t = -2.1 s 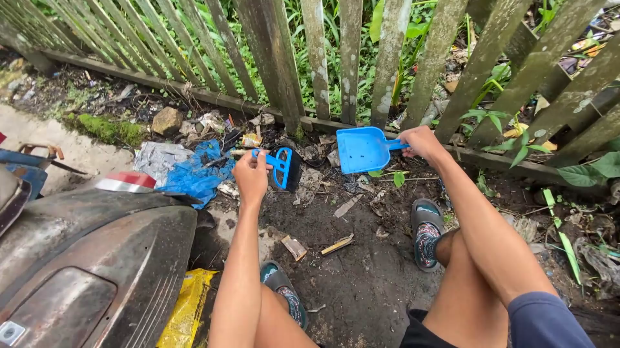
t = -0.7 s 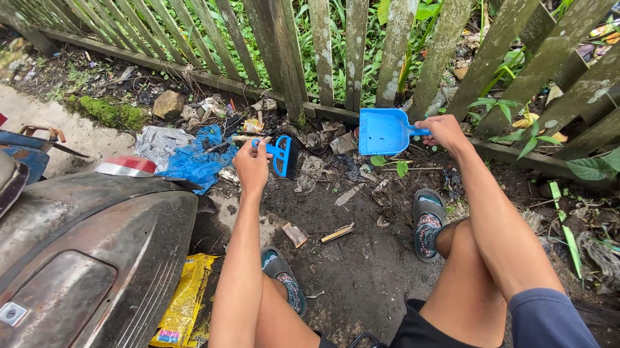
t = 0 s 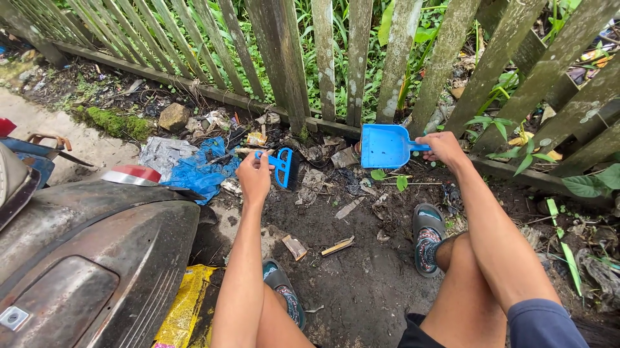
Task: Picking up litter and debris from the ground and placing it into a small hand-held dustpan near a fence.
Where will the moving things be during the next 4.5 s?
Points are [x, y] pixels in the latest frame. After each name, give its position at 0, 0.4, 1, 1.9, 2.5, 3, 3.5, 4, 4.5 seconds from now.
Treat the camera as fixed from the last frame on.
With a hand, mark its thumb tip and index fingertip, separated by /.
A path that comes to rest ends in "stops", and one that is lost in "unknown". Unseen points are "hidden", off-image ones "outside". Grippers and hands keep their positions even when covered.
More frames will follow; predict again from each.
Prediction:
small blue dustpan: [387, 146] [387, 146] [388, 147] [391, 147] [354, 170] [315, 173] [324, 166] [341, 150] [352, 138]
small blue hand brush: [283, 167] [282, 168] [281, 169] [283, 168] [329, 148] [324, 164] [328, 158] [344, 141] [354, 128]
left hand: [264, 156]/[269, 155] [262, 156]/[267, 155] [262, 158]/[267, 156] [264, 157]/[269, 157] [324, 151]/[325, 147] [354, 168]/[353, 161] [360, 176]/[362, 168] [307, 163]/[310, 154] [296, 159]/[302, 150]
right hand: [416, 139]/[419, 145] [417, 140]/[420, 145] [418, 140]/[420, 144] [421, 140]/[424, 145] [381, 157]/[382, 161] [355, 166]/[357, 175] [357, 161]/[359, 169] [377, 144]/[376, 151] [394, 127]/[397, 136]

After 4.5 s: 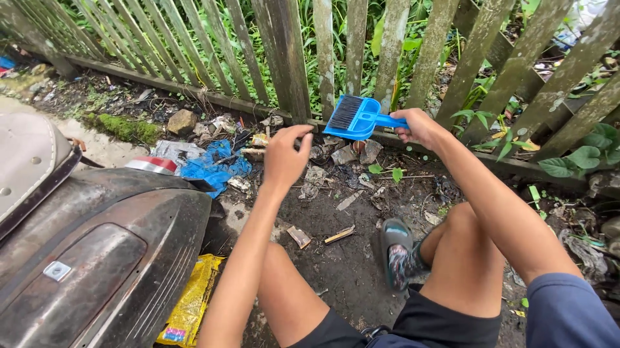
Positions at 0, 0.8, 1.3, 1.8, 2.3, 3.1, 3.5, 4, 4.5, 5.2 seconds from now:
small blue dustpan: [355, 124] [331, 124] [350, 103] [361, 98] [368, 119] [365, 137] [364, 145] [364, 156] [365, 159] [359, 163]
small blue hand brush: [356, 115] [371, 121] [340, 76] [316, 86] [314, 122] [311, 136] [322, 137] [340, 133] [349, 139] [350, 143]
flat grey-brown packet scrap: [344, 155] [344, 155] [344, 155] [344, 155] [344, 155] [344, 155] [344, 155] [344, 155] [352, 158] [356, 162]
left hand: [309, 136]/[313, 129] [372, 124]/[374, 116] [340, 81]/[339, 75] [317, 87]/[317, 83] [311, 116]/[312, 117] [307, 130]/[307, 133] [318, 134]/[318, 137] [338, 134]/[339, 132] [346, 140]/[347, 139] [346, 139]/[348, 140]
right hand: [391, 113]/[393, 121] [375, 114]/[376, 121] [375, 86]/[375, 104] [380, 91]/[383, 97] [388, 115]/[387, 120] [382, 135]/[383, 141] [379, 147]/[381, 152] [380, 159]/[379, 166] [378, 163]/[377, 171] [371, 170]/[370, 176]

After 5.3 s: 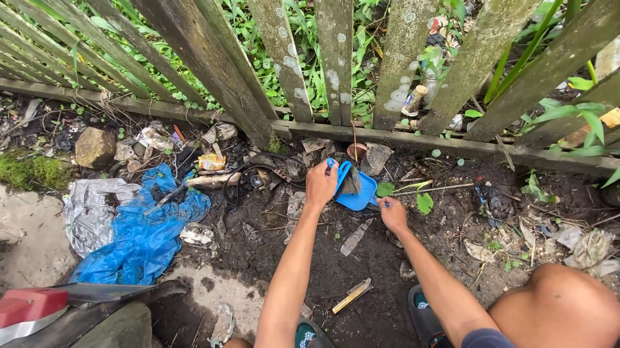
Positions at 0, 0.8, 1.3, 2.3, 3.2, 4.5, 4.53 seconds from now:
small blue dustpan: [357, 190] [352, 184] [350, 184] [349, 177] [340, 176] [346, 175] [346, 175]
small blue hand brush: [341, 174] [332, 166] [322, 161] [335, 168] [313, 156] [300, 165] [300, 165]
flat grey-brown packet scrap: [351, 182] [341, 168] [334, 165] [327, 155] [326, 163] [322, 168] [320, 168]
left hand: [335, 167]/[338, 166] [326, 166]/[329, 164] [318, 167]/[320, 161] [342, 173]/[339, 177] [310, 161]/[311, 157] [296, 169]/[296, 165] [296, 168]/[296, 165]
right hand: [378, 200]/[376, 208] [369, 196]/[367, 201] [372, 194]/[368, 198] [368, 193]/[363, 197] [361, 184]/[358, 187] [364, 183]/[362, 186] [365, 182]/[363, 185]

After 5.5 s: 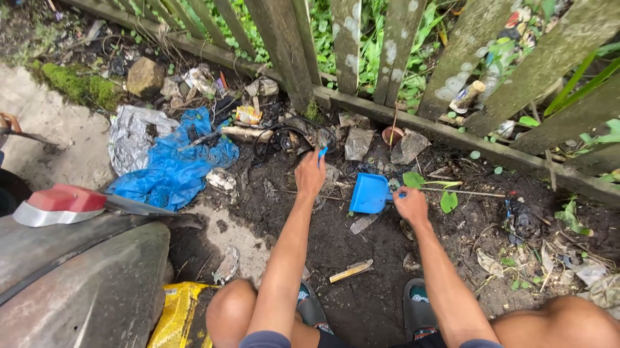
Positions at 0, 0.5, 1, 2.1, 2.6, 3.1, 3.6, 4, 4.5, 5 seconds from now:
small blue dustpan: [370, 193] [359, 196] [356, 195] [359, 160] [382, 152] [372, 170] [356, 184] [354, 183] stops
small blue hand brush: [323, 153] [318, 161] [315, 164] [314, 141] [305, 168] [306, 169] [323, 173] [326, 178] [328, 174] [336, 185]
crumpled muddy wrapper: [328, 181] [328, 181] [328, 181] [328, 181] [328, 181] [328, 181] [330, 188] [323, 199] [329, 191] [329, 189]
left hand: [322, 156]/[320, 153] [317, 168]/[316, 162] [315, 172]/[315, 164] [313, 140]/[311, 136] [298, 162]/[302, 162] [300, 168]/[300, 164] [323, 174]/[322, 171] [314, 168]/[319, 166] [325, 176]/[326, 174] [332, 174]/[336, 174]
right hand: [393, 197]/[392, 198] [383, 199]/[382, 203] [383, 198]/[382, 207] [385, 150]/[389, 158] [418, 149]/[412, 154] [399, 160]/[406, 169] [380, 177]/[384, 184] [379, 175]/[381, 181] [377, 179]/[379, 185] [376, 180]/[378, 185]

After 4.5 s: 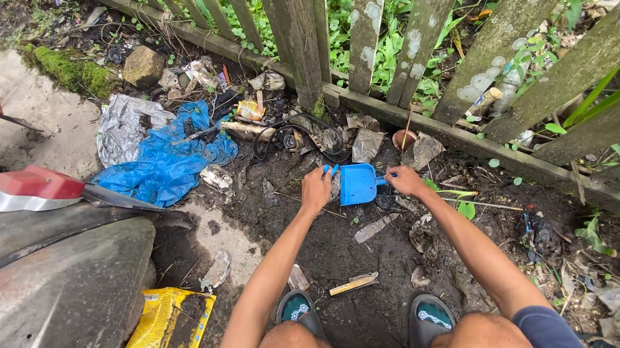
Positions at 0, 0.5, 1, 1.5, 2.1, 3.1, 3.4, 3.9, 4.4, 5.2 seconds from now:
small blue dustpan: [358, 184] [356, 183] [362, 181] [359, 182] [360, 181] [356, 184] [355, 183] [353, 183] [354, 183] [366, 172]
small blue hand brush: [332, 172] [342, 184] [327, 164] [338, 174] [326, 158] [344, 185] [325, 161] [329, 176] [334, 184] [313, 170]
left hand: [330, 174]/[331, 172] [338, 171]/[342, 171] [324, 167]/[324, 162] [335, 174]/[336, 173] [322, 160]/[322, 156] [338, 173]/[341, 172] [320, 162]/[320, 159] [328, 176]/[326, 173] [328, 176]/[333, 174] [301, 165]/[305, 161]
right hand: [384, 181]/[386, 188] [382, 183]/[383, 188] [389, 176]/[392, 182] [388, 176]/[388, 183] [389, 175]/[387, 182] [384, 176]/[383, 182] [385, 177]/[383, 182] [385, 176]/[383, 181] [385, 175]/[383, 180] [383, 163]/[387, 162]

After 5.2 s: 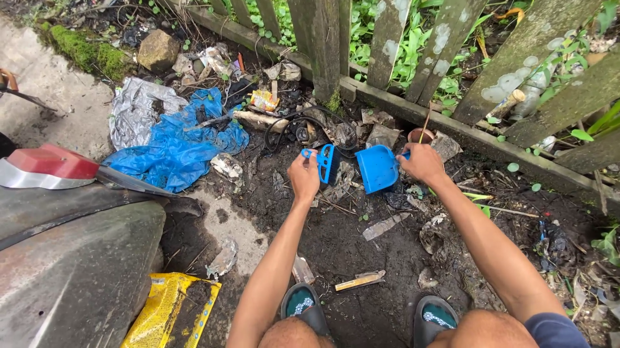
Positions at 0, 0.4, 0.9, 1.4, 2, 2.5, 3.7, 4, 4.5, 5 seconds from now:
small blue dustpan: [378, 168] [374, 172] [369, 178] [363, 180] [341, 182] [376, 175] [375, 187] [363, 196] [386, 173] [394, 182]
small blue hand brush: [325, 162] [321, 162] [321, 162] [320, 163] [315, 159] [313, 160] [311, 162] stops
left hand: [313, 157]/[317, 153] [308, 157]/[313, 153] [308, 157]/[312, 153] [306, 158]/[311, 154] [297, 154]/[302, 149] [296, 156]/[300, 152] [294, 158]/[298, 154] [295, 159]/[300, 154] [289, 160]/[292, 155] [291, 161]/[295, 156]
right hand: [396, 159]/[400, 159] [391, 161]/[397, 163] [388, 169]/[394, 173] [381, 172]/[386, 175] [363, 183]/[365, 188] [401, 169]/[405, 172] [399, 180]/[403, 180] [388, 187]/[388, 189] [413, 167]/[415, 168] [417, 176]/[421, 174]

